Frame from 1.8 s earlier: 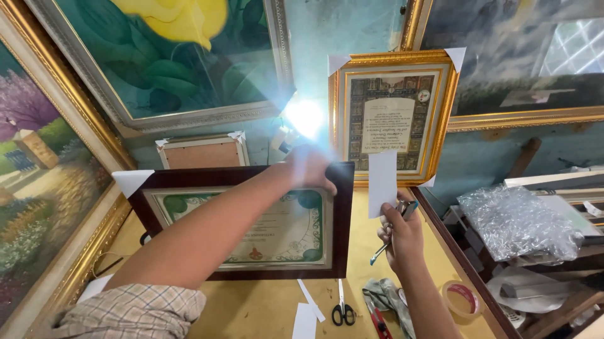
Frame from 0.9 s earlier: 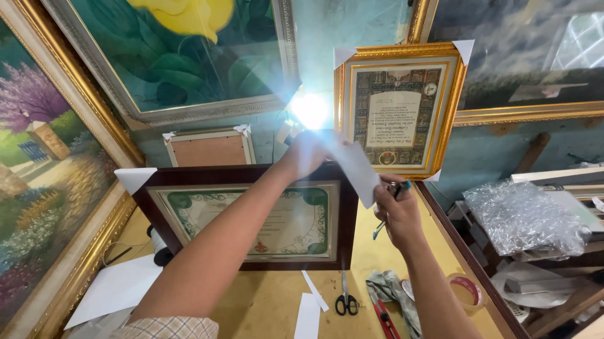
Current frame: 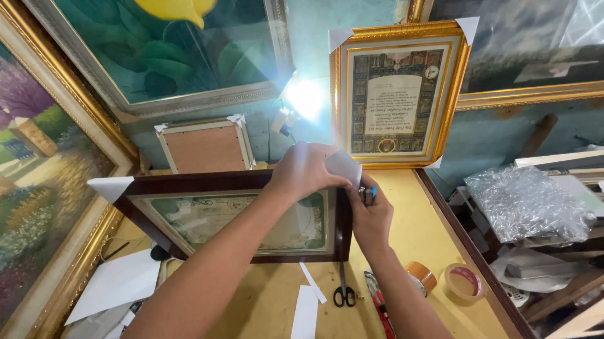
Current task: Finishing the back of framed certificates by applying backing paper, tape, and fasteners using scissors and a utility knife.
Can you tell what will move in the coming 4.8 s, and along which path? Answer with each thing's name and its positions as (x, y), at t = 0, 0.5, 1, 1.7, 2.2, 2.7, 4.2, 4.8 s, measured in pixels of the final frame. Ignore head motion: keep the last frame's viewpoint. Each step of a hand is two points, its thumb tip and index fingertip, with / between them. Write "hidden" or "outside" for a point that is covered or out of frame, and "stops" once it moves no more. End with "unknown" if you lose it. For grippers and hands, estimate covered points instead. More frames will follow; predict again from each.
dark wood framed certificate: (241, 218) (235, 243) (222, 328) outside outside outside (239, 240) (213, 282)
metal stapler with blue tip: (368, 196) (380, 225) (409, 318) outside outside (385, 315) (373, 213) (373, 258)
white paper piece: (344, 168) (350, 206) outside outside outside outside (342, 197) (338, 255)
left hand: (358, 183)/(329, 173) (359, 226)/(351, 207) (358, 338)/(360, 329) outside outside outside (350, 182)/(336, 173) (322, 274)/(318, 252)
right hand: (349, 188)/(358, 174) (362, 225)/(367, 206) (398, 283)/(384, 268) outside outside (373, 312)/(367, 306) (348, 216)/(352, 187) (340, 264)/(338, 244)

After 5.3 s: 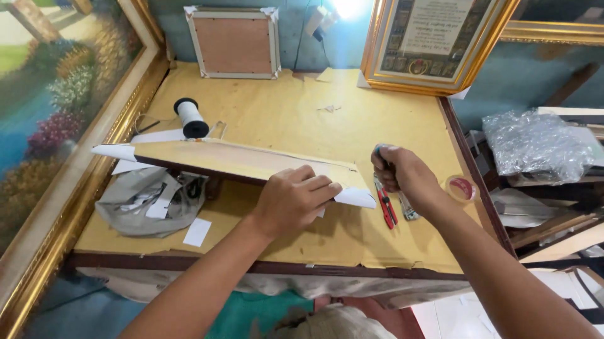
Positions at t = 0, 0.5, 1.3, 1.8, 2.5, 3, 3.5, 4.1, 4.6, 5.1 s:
dark wood framed certificate: (245, 165) (230, 184) (227, 185) (234, 174) (232, 173) (228, 171) (220, 171) (223, 145) (276, 107) (285, 92)
metal stapler with blue tip: (394, 181) (345, 213) (342, 207) (373, 191) (360, 178) (346, 194) (339, 197) (360, 152) (401, 103) (396, 119)
white paper piece: (355, 197) (337, 227) (329, 227) (338, 211) (341, 207) (340, 206) (336, 208) (345, 171) (370, 96) outside
left hand: (331, 197)/(332, 192) (313, 225)/(317, 221) (304, 228)/(307, 218) (315, 212)/(313, 203) (316, 205)/(312, 199) (317, 203)/(311, 199) (313, 206)/(315, 182) (320, 170)/(326, 133) (358, 96)/(359, 80) (337, 72)/(332, 52)
right hand: (382, 151)/(375, 167) (337, 241)/(318, 202) (327, 237)/(315, 209) (366, 187)/(359, 198) (355, 177)/(356, 186) (339, 216)/(314, 178) (332, 220)/(312, 191) (335, 178)/(339, 130) (372, 103)/(379, 88) (377, 106)/(382, 98)

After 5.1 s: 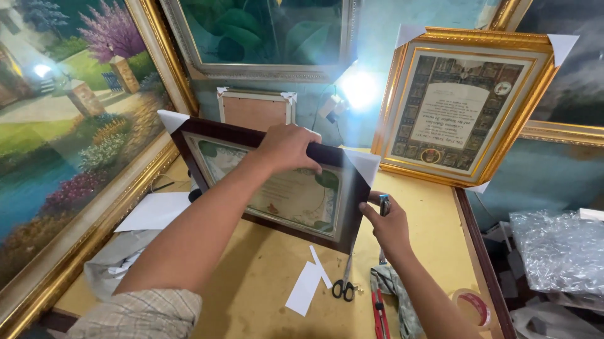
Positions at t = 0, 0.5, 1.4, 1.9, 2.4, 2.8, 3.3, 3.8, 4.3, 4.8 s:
dark wood framed certificate: (269, 184) (311, 113) (271, 146) (274, 144) (277, 142) (279, 140) (303, 150) (309, 151) (292, 173) (239, 224)
metal stapler with blue tip: (384, 221) (397, 165) (358, 178) (318, 305) (322, 294) (396, 205) (390, 153) (410, 150) (391, 158) (392, 267)
white paper piece: (304, 288) (304, 288) (304, 288) (306, 294) (315, 276) (389, 160) (378, 105) (376, 99) (364, 124) (357, 219)
left hand: (320, 171)/(319, 150) (251, 32)/(245, 36) (298, 69)/(284, 41) unknown
right hand: (363, 207)/(372, 196) (399, 129)/(414, 129) (345, 153)/(361, 150) (281, 310)/(294, 274) (296, 286)/(302, 285) (393, 173)/(403, 182) (392, 118)/(395, 128) (397, 134)/(408, 133) (370, 151)/(383, 141) (381, 249)/(374, 224)

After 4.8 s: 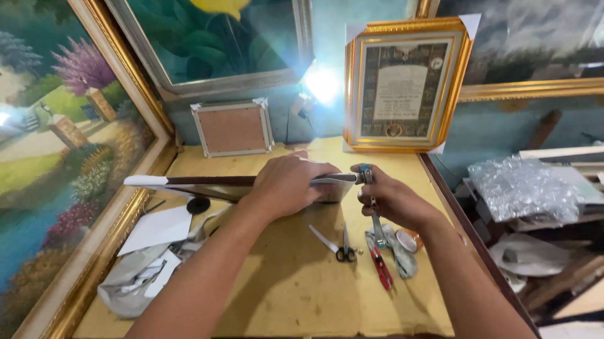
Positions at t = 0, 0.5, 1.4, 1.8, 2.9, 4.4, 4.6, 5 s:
dark wood framed certificate: (247, 186) (254, 253) (235, 267) (238, 257) (268, 142) (209, 217) (203, 246) (203, 280)
metal stapler with blue tip: (372, 202) (376, 280) (363, 281) (364, 255) (362, 90) (353, 204) (314, 222) (287, 300)
white paper piece: (338, 179) (319, 318) outside (299, 324) (326, 77) (292, 232) (282, 281) outside
left hand: (326, 189)/(341, 172) (315, 295)/(330, 279) (304, 318)/(324, 299) (300, 300)/(319, 282) (327, 77)/(316, 80) (288, 227)/(290, 212) (282, 269)/(282, 253) (267, 323)/(268, 308)
right hand: (360, 190)/(352, 175) (363, 251)/(364, 259) (336, 300)/(326, 278) (358, 253)/(346, 245) (345, 92)/(348, 69) (330, 174)/(332, 185) (305, 234)/(308, 228) (284, 331)/(262, 289)

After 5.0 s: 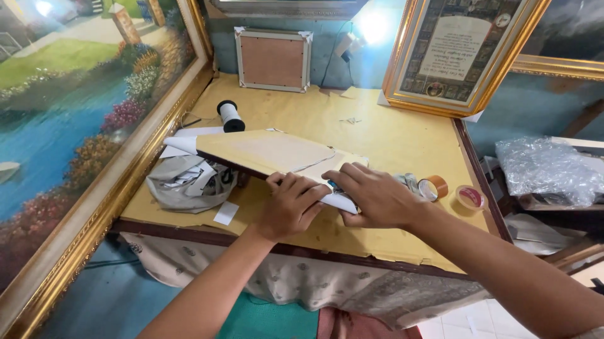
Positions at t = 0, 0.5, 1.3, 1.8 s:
dark wood framed certificate: (276, 158) (272, 158) (265, 148) (262, 144)
metal stapler with blue tip: (347, 186) (363, 183) (349, 179) (364, 167)
white paper piece: (340, 202) (334, 202) (336, 188) (337, 182)
left hand: (326, 203)/(329, 191) (323, 204)/(310, 198) (325, 189)/(319, 174) (325, 180)/(318, 172)
right hand: (341, 210)/(326, 174) (334, 213)/(324, 189) (339, 203)/(331, 167) (340, 186)/(330, 165)

